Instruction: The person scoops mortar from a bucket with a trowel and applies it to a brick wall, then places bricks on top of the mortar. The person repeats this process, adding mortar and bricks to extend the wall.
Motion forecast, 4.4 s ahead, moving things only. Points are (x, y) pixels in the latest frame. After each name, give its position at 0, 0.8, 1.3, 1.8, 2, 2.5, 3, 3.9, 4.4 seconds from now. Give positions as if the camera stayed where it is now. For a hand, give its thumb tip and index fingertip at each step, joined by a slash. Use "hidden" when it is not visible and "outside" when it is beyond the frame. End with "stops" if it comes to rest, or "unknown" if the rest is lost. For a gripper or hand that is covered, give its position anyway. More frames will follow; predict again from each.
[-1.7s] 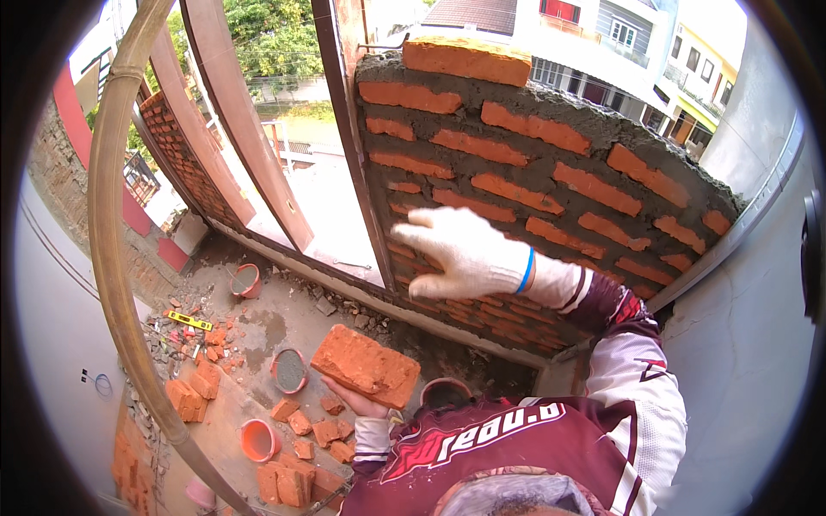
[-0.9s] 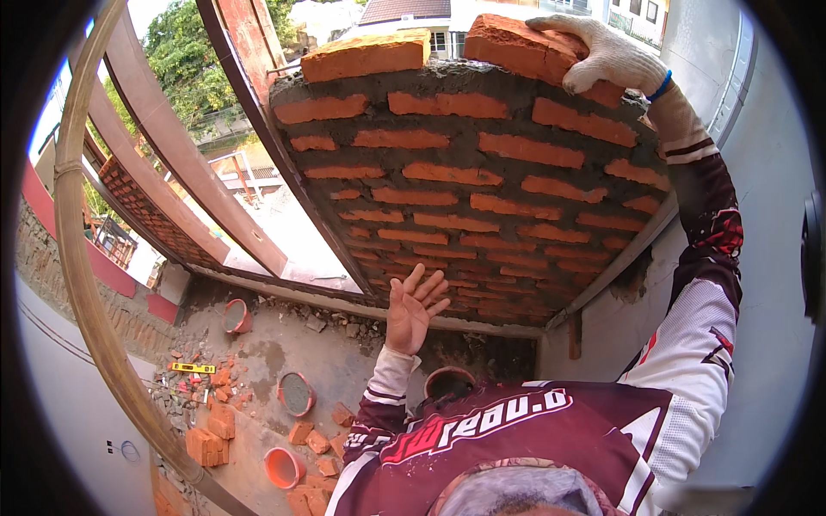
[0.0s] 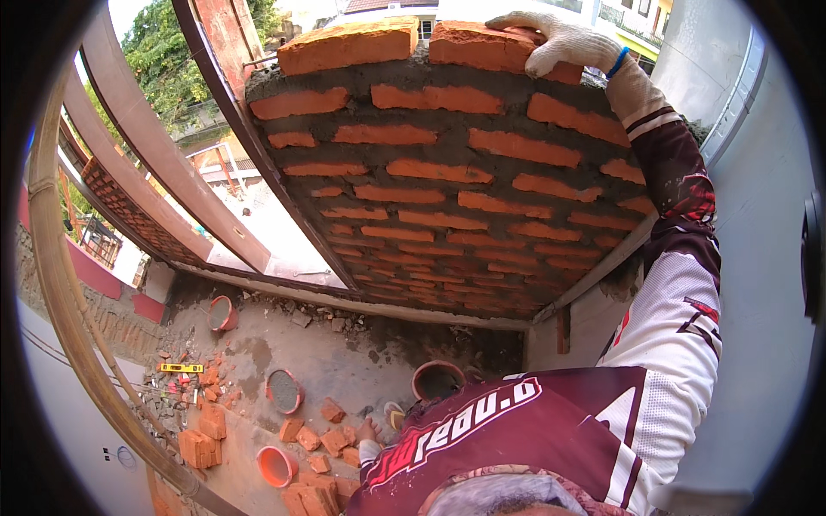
left hand: (365, 412)/(369, 415) (378, 421)/(381, 424) (348, 346)/(341, 341) (319, 56)/(262, 68) (308, 65)/(253, 72) (380, 71)/(305, 36) (423, 76)/(381, 32) (446, 80)/(414, 43) (446, 81)/(416, 42)
right hand: (530, 69)/(492, 27) (531, 64)/(499, 24) (528, 52)/(524, 2) (517, 249)/(515, 227) (496, 281)/(490, 260) (496, 248)/(486, 232) stops

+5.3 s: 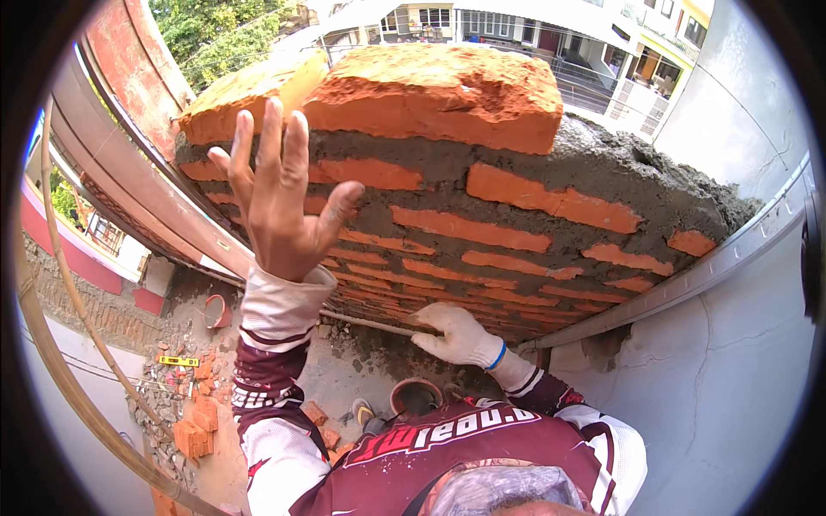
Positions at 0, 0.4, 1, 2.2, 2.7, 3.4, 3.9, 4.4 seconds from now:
left hand: (358, 184)/(302, 114) (348, 378)/(333, 353) (262, 409)/(263, 409) (268, 367)/(258, 377) (247, 329)/(246, 330) (231, 294)/(232, 298) (231, 305)/(233, 302) (236, 292)/(235, 295)
right hand: (418, 341)/(415, 321) (397, 392)/(406, 380) (316, 401)/(327, 390) (268, 321)/(276, 315) (305, 328)/(318, 328) (259, 324)/(270, 329) (263, 361)/(274, 371) (330, 345)/(346, 358)

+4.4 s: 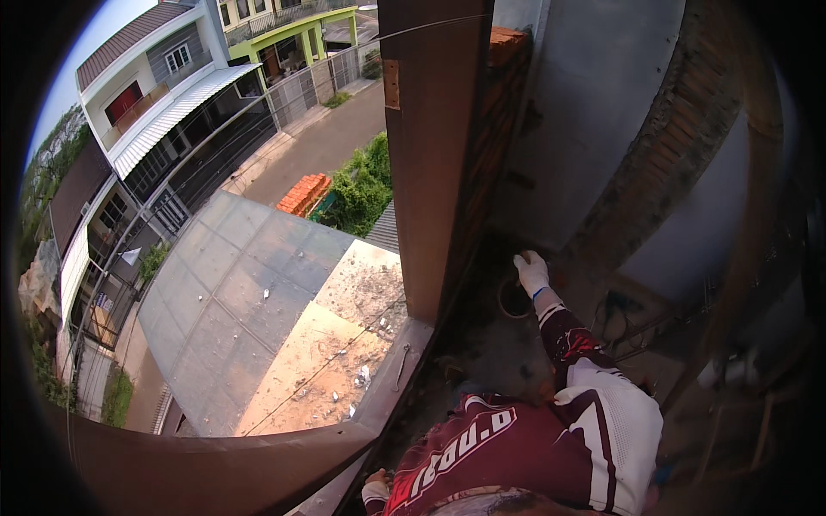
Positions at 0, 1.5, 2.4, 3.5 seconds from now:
left hand: (385, 467)/(387, 471) (420, 426)/(421, 426) (416, 428)/(416, 429) (419, 424)/(427, 430)
right hand: (516, 256)/(522, 253) (526, 41)/(525, 43) (522, 46)/(523, 42) (544, 396)/(549, 394)

